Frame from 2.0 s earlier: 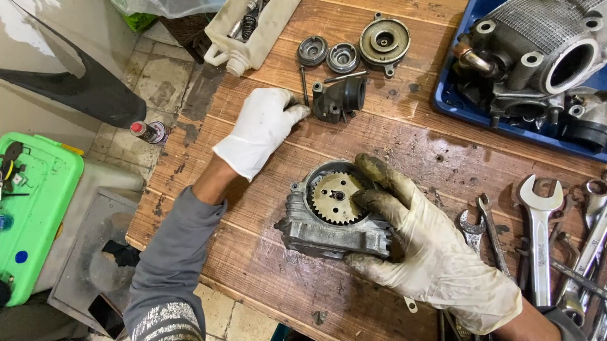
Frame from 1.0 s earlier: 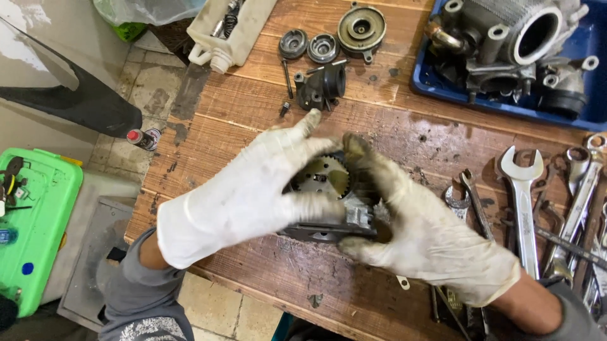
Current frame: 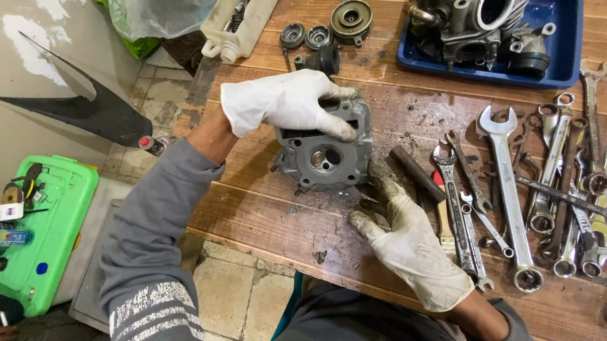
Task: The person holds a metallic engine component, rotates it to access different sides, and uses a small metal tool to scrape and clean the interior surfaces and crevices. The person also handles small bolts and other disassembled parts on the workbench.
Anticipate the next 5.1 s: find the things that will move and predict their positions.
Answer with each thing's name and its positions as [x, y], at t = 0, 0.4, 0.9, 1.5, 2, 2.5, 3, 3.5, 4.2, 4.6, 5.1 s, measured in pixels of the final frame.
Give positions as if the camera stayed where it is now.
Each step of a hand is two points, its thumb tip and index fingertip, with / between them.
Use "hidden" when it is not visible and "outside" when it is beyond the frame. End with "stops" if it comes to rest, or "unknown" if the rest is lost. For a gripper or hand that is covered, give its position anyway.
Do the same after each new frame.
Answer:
grey metal cylinder head: [324, 147] [324, 152] [337, 160] [338, 153] [339, 152] [320, 152] [308, 152] [311, 154] [306, 159] [303, 160] [286, 165]
left hand: [354, 136]/[355, 90] [354, 140]/[353, 94] [364, 140]/[338, 137] [351, 120]/[356, 109] [340, 115]/[340, 101] [311, 115]/[312, 104] [290, 115]/[293, 105] [289, 116]/[289, 100] [292, 100]/[306, 112] [287, 106]/[304, 101] [266, 141]/[270, 110]
right hand: [353, 216]/[363, 164] [358, 204]/[368, 171] [373, 197]/[381, 179] [381, 167]/[390, 149] [396, 177]/[398, 153] [365, 191]/[361, 168] [347, 183]/[345, 156] [365, 176]/[363, 159] [330, 195]/[327, 183] [346, 200]/[352, 175] [311, 210]/[325, 178]

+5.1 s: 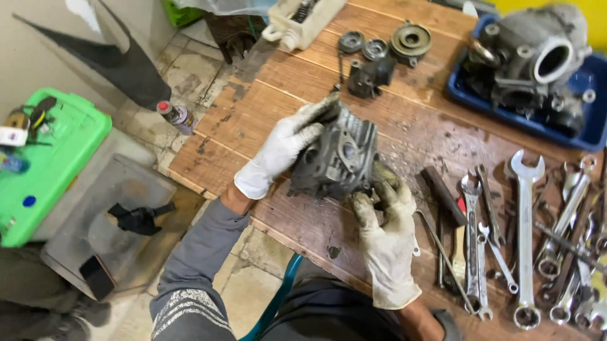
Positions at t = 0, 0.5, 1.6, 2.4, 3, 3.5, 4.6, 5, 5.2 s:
grey metal cylinder head: [337, 154] [343, 168] [384, 170] [380, 172] [376, 172] [373, 171] [375, 171] stops
engine valve with shiny stem: hidden hidden [343, 181] [347, 185] [332, 96] [346, 92] stops
left hand: [322, 128]/[331, 101] [325, 144]/[322, 124] [361, 186]/[355, 166] [344, 189]/[337, 182] [331, 75]/[327, 76] [335, 81]/[329, 69] [354, 178]/[342, 126] [351, 179]/[341, 129] [351, 172]/[344, 127]
right hand: [357, 200]/[373, 175] [325, 200]/[363, 168] [384, 193]/[429, 163] [389, 203]/[437, 169] [378, 203]/[419, 164] [380, 192]/[439, 154] [397, 197]/[399, 181] [391, 188]/[396, 183] [392, 187]/[397, 185]

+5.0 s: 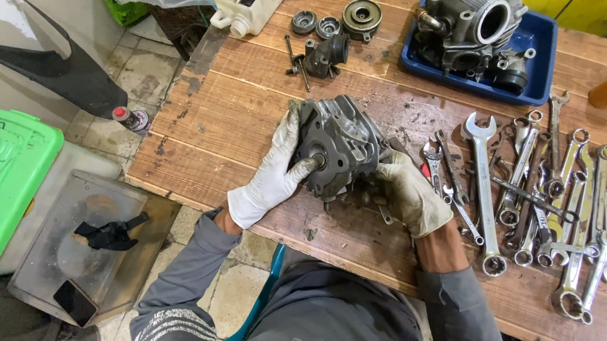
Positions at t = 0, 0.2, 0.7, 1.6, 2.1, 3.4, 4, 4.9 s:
grey metal cylinder head: [339, 147] [339, 145] [355, 143] [370, 159] [356, 147] [358, 147] [351, 139] [355, 135]
left hand: [315, 161]/[299, 111] [315, 154]/[302, 109] [325, 130]/[318, 107] [350, 155]/[329, 139] [335, 137]/[326, 135] [331, 160]/[320, 126] [347, 153]/[314, 107] [336, 147]/[315, 113]
right hand: [352, 163]/[358, 158] [353, 162]/[358, 160] [383, 143]/[387, 156] [403, 205]/[408, 200] [377, 176]/[376, 181] [383, 184]/[373, 174] [363, 171]/[371, 170] [354, 186]/[357, 179]

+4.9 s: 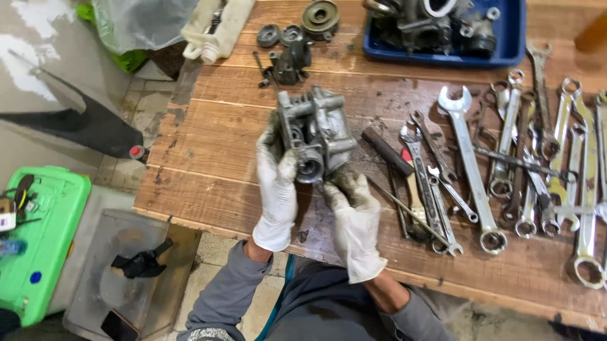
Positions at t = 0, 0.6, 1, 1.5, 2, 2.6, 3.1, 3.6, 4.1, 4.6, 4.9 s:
grey metal cylinder head: [315, 134] [305, 139] [304, 142] [305, 143] [311, 140] [312, 138] [313, 138] [314, 138] [309, 138] [305, 133] [308, 129]
engine valve with dark stem: hidden hidden [262, 137] [259, 76] [248, 74] stops
left hand: [293, 150]/[274, 121] [275, 153]/[273, 135] [253, 138]/[257, 132] [246, 58]/[245, 59] [240, 60]/[234, 56] [240, 70]/[236, 60] [236, 71]/[231, 62] [231, 72]/[227, 62] [297, 144]/[269, 64] [288, 133]/[273, 78] [287, 148]/[261, 86]
right hand: [326, 184]/[327, 176] [325, 163]/[327, 177] [327, 161]/[331, 166] [328, 164]/[332, 168] [338, 166]/[338, 165] [337, 166]/[339, 167] [339, 166]/[339, 164] [339, 167]/[338, 166] [339, 158]/[341, 170] [333, 171]/[334, 173] [346, 228]/[337, 211]

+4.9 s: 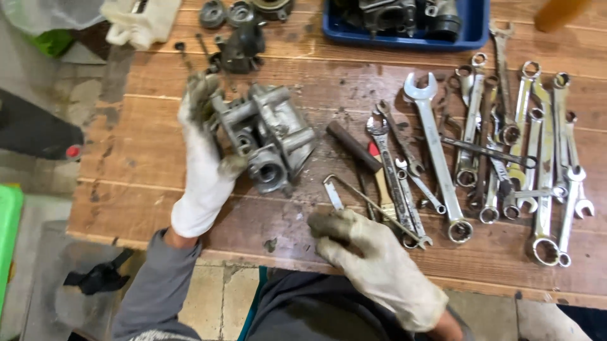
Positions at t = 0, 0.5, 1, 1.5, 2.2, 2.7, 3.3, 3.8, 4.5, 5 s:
grey metal cylinder head: [266, 137] [269, 133] [275, 119] [275, 121] [269, 121] [271, 117] [271, 115] [271, 122] stops
small thin metal scraping tool: hidden hidden hidden hidden hidden [321, 129] [320, 131] [319, 135] [304, 143] [307, 161]
left hand: [242, 164]/[201, 88] [237, 123]/[215, 86] [307, 139]/[262, 110] [316, 136]/[267, 112] [308, 171]/[242, 110] [308, 166]/[243, 111] [282, 138]/[240, 110] [300, 159]/[251, 119] [305, 162]/[248, 117] [299, 166]/[253, 120]
right hand: [317, 245]/[307, 223] [445, 222]/[445, 200] [460, 229]/[457, 210] [353, 204]/[360, 217] [357, 186]/[351, 168] [334, 141]/[329, 131] [340, 145]/[335, 122] [335, 145]/[331, 123] [323, 151]/[321, 140] [341, 164]/[329, 170]

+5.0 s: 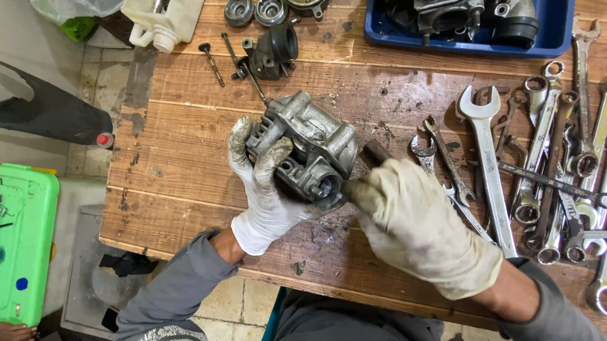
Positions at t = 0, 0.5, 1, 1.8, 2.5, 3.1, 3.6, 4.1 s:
small thin metal scraping tool: [340, 189] [329, 194] [326, 192] [338, 193] [332, 188] [348, 175] [363, 163] [326, 189]
left hand: [332, 197]/[285, 152] [334, 196]/[285, 151] [340, 200]/[286, 151] [325, 219]/[285, 151] [334, 204]/[283, 151] [333, 205]/[281, 143] [325, 208]/[284, 148] [322, 208]/[282, 146]
right hand: [379, 194]/[365, 202] [342, 200]/[333, 188] [341, 205]/[330, 191] [350, 199]/[359, 203] [376, 165]/[364, 185] [368, 185]/[367, 208] [383, 177]/[385, 148] [361, 197]/[345, 180]

